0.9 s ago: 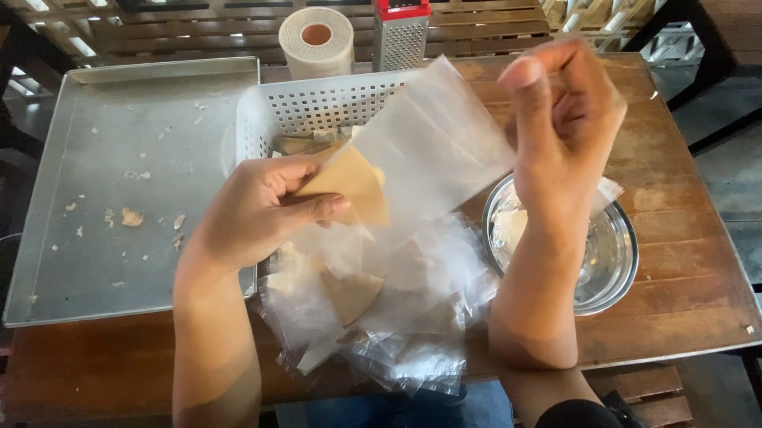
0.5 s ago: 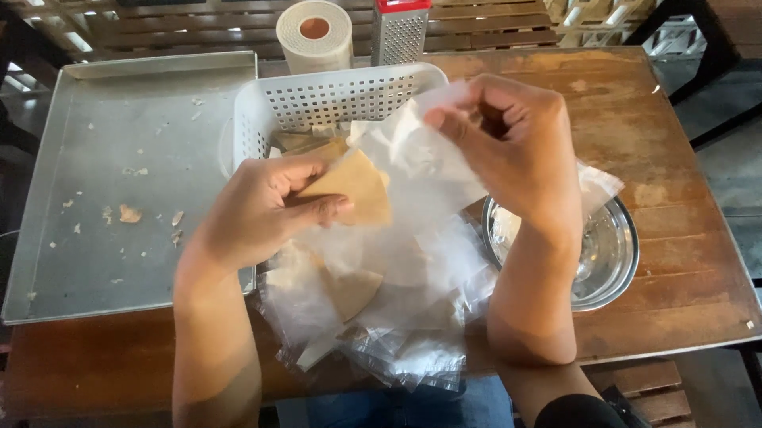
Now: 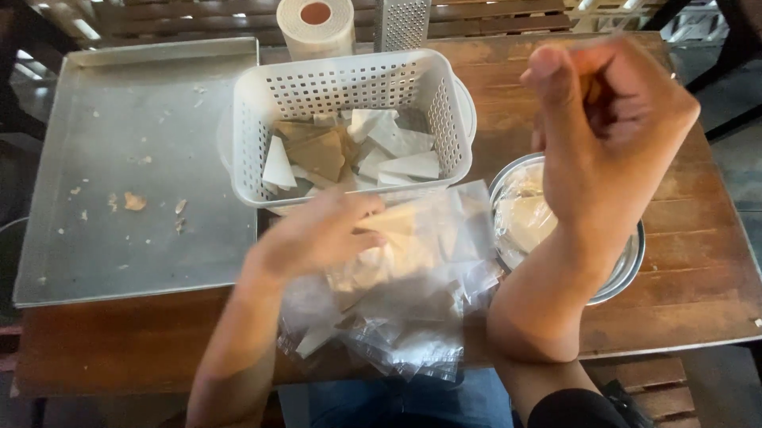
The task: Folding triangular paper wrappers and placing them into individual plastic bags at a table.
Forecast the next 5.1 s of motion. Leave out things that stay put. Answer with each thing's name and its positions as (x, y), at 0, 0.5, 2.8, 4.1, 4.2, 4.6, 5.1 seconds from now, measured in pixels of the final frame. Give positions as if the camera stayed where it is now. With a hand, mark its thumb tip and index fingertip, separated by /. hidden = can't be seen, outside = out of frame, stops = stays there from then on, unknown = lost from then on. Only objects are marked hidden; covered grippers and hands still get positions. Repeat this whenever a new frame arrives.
clear plastic bag with tan paper triangle: (405, 238) (406, 250) (366, 253) stops
empty translucent plastic bag: hidden hidden (581, 177) (628, 156) (628, 142) (550, 145) (319, 166)
left hand: (384, 244)/(362, 246) (387, 246)/(386, 242) (516, 178)/(549, 159) (597, 116)/(595, 116) (603, 92)/(600, 89) (561, 93)/(573, 79) (328, 85)/(278, 73)
right hand: (545, 49)/(532, 88) (620, 77)/(585, 120) unknown

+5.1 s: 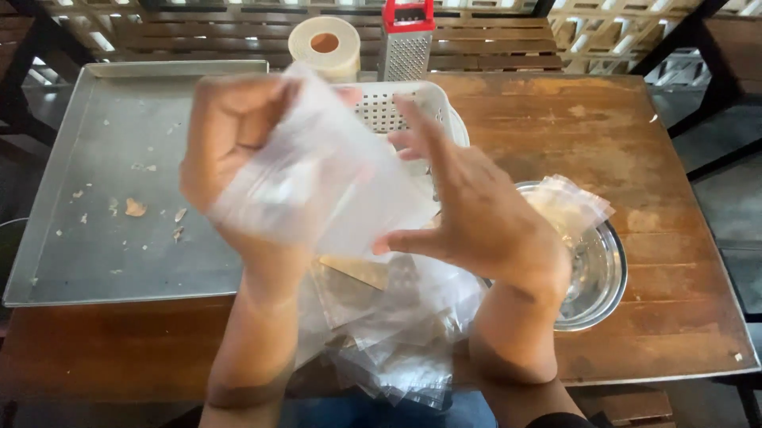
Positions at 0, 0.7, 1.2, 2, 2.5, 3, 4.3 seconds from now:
empty translucent plastic bag: (321, 178) (231, 143) (265, 183) (364, 179) (389, 179) (381, 181) (239, 111)
left hand: (335, 108)/(292, 95) (159, 137)/(175, 122) (159, 145)/(184, 155) (388, 213)/(389, 146) (372, 205)/(379, 199) (367, 196)/(384, 195) (215, 111)/(214, 111)
right hand: (373, 259)/(401, 98) (413, 91)/(393, 80) (381, 121)/(349, 123) (391, 158)/(383, 154) (404, 166)/(433, 193) (396, 170)/(400, 171) (333, 173)/(341, 174)

